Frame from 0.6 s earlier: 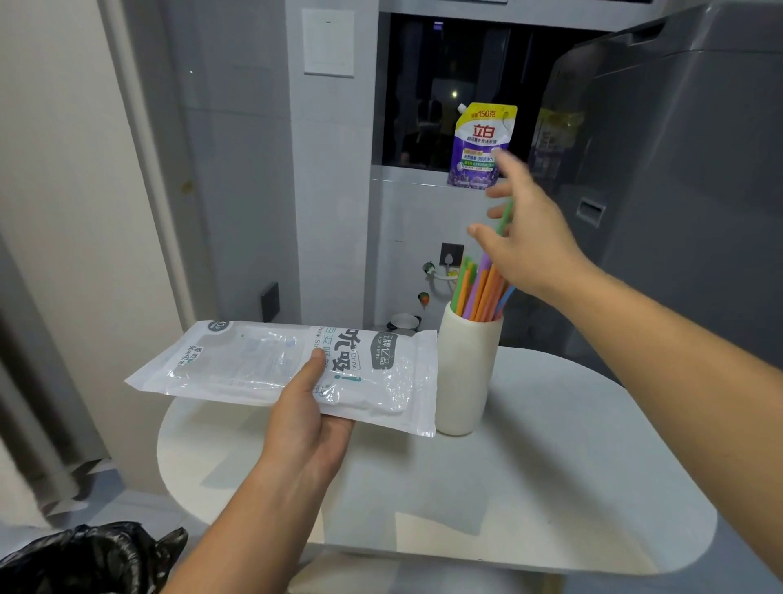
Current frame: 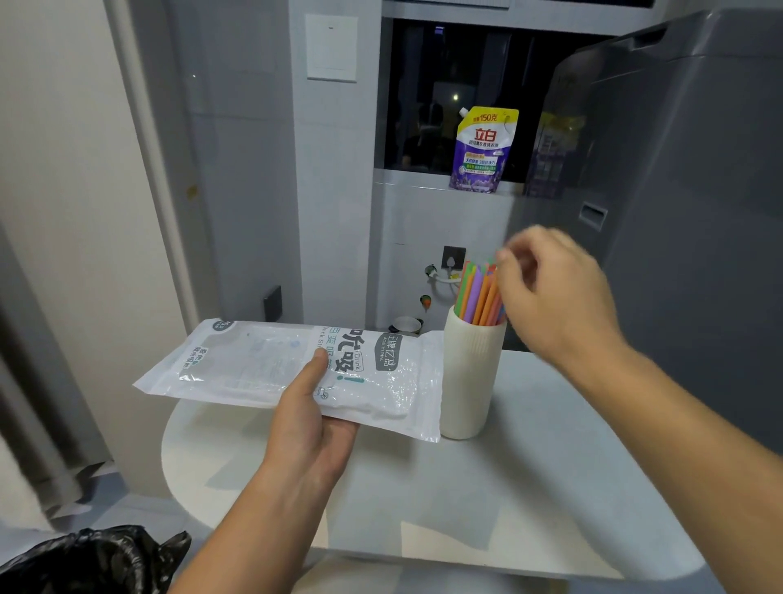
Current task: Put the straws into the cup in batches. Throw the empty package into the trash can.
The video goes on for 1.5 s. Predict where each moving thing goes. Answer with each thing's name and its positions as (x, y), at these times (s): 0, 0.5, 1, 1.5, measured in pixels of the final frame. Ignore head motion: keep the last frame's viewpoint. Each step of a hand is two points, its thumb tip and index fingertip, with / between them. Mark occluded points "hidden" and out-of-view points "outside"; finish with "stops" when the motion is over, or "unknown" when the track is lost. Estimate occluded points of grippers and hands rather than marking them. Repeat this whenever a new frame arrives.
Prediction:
white plastic straw package: (300, 372) (325, 397) (282, 468) outside
left hand: (336, 351)/(344, 343) (349, 378)/(367, 366) (253, 441)/(285, 424) outside
right hand: (498, 251)/(499, 260) (457, 388)/(433, 404) (417, 450)/(405, 464) (232, 564)/(217, 591)

